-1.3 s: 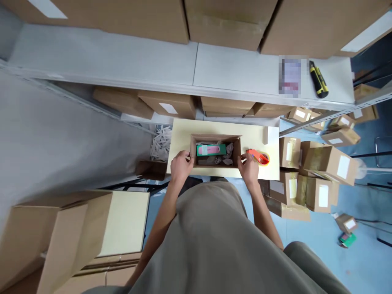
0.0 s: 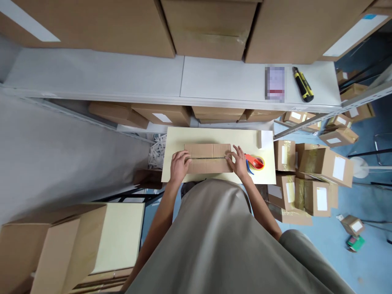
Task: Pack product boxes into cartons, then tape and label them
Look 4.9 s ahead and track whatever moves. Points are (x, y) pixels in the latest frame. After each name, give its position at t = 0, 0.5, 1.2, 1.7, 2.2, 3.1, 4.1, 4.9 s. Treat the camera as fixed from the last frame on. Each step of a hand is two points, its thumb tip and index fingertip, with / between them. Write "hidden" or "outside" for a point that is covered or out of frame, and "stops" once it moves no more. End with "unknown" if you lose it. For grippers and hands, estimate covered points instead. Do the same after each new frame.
orange and blue tape dispenser: (254, 163) (252, 162) (247, 149) (203, 160) (203, 159) (198, 159) (201, 153) (191, 157)
left hand: (190, 159)/(192, 158) (191, 159)/(194, 156) (194, 161)/(200, 157) (187, 155)/(194, 158) (191, 155)/(192, 159) (188, 157)/(189, 158) (184, 154)/(184, 158) (188, 156)/(188, 158)
right hand: (227, 157)/(227, 155) (245, 169)/(251, 164) (241, 154)/(246, 153) (208, 169)/(212, 164) (208, 169)/(210, 163) (199, 168)/(206, 165) (203, 159)/(212, 156) (191, 163)/(202, 161)

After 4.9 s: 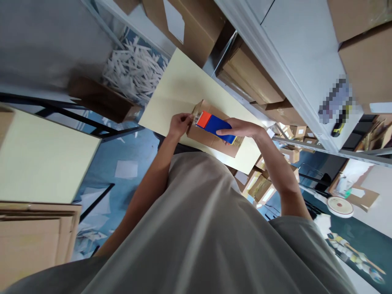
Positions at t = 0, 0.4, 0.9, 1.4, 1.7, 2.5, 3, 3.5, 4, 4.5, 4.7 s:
small brown cardboard carton: (214, 131) (214, 131) (214, 131) (214, 131) (214, 131) (216, 130) (225, 116) (221, 124) stops
orange and blue tape dispenser: (216, 127) (221, 130) (270, 157) (256, 154) (255, 154) (252, 148) (249, 144) (233, 169) (218, 191) (218, 197) (233, 186)
left hand: (194, 115)/(191, 117) (193, 118)/(192, 117) (194, 115)/(190, 115) (195, 115)/(190, 115) (195, 115)/(190, 115) (202, 119)/(195, 119) (201, 125)/(192, 119) (199, 143)/(194, 143) (209, 208)/(208, 192) (204, 204)/(202, 204) (199, 180)/(198, 181)
right hand: (214, 135)/(220, 136) (214, 139)/(220, 138) (266, 158)/(269, 161) (249, 156)/(252, 158) (246, 157)/(251, 158) unknown

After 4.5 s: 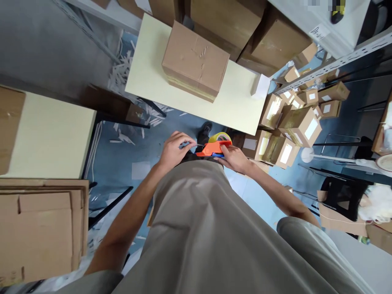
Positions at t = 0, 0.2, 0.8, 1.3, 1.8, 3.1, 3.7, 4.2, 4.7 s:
small brown cardboard carton: (195, 62) (195, 62) (195, 62) (194, 55) (192, 46) (166, 31) (168, 29) (183, 42) (187, 47)
orange and blue tape dispenser: (214, 147) (233, 139) (233, 112) (231, 111) (208, 112) (176, 83) (174, 84) (205, 100) (228, 88)
left hand: (192, 141)/(191, 144) (185, 125)/(185, 127) (193, 95)/(194, 95) (192, 89)/(181, 86) (189, 75)/(175, 70) (191, 33)/(179, 16) (197, 49)/(196, 25) (197, 50)/(193, 27) (198, 56)/(197, 35)
right hand: (216, 158)/(219, 150) (232, 147)/(236, 141) (231, 118)/(236, 114) (228, 117)/(232, 115) (215, 117)/(209, 115) (179, 89)/(175, 89) (171, 89)/(165, 89) (209, 105)/(204, 104) (230, 94)/(227, 89)

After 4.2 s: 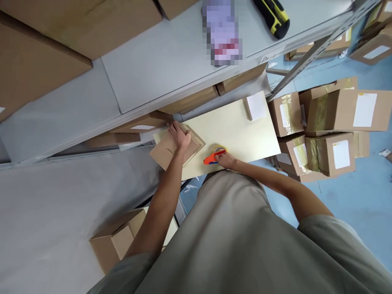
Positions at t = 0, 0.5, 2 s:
orange and blue tape dispenser: (215, 156) (226, 133) hidden
left hand: (187, 132)/(175, 121) (190, 135)/(180, 123) (209, 149)/(209, 138)
right hand: (220, 160)/(216, 157) (230, 138)/(226, 132) unknown

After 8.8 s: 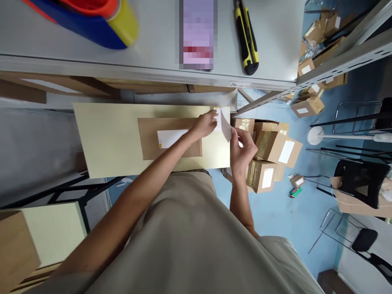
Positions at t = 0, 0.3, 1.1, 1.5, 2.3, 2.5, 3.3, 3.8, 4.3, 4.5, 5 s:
white shipping label: (225, 124) (195, 146) (92, 188) (66, 188) (80, 178) (86, 180) (145, 157) (158, 157) (142, 179) (147, 164) (175, 141)
left hand: (221, 122)/(221, 113) (177, 149)/(179, 149) (71, 200)/(90, 195) (62, 198)/(76, 196) unknown
right hand: (234, 129)/(229, 130) (215, 147)/(217, 149) (107, 177)/(115, 174) (71, 195)/(76, 198) (78, 187)/(98, 186) (89, 184)/(105, 185) (147, 176)/(148, 174) (177, 152)/(180, 154) (148, 195)/(145, 198) (157, 178)/(160, 180) (185, 138)/(192, 142)

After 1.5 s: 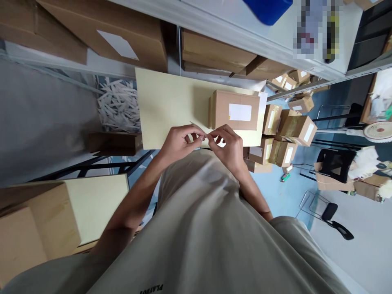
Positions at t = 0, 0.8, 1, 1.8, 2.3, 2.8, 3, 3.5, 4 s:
white shipping label: (202, 130) (219, 121) (220, 124) (246, 115) (245, 119) (231, 136) (234, 125) (240, 111) (238, 112)
right hand: (209, 134)/(208, 139) (228, 124)/(227, 130) (233, 124)/(232, 129) (249, 129)/(243, 129) (258, 116)/(254, 120) (240, 147)/(239, 149) (248, 134)/(246, 136) (253, 108)/(249, 115) (250, 109)/(246, 114)

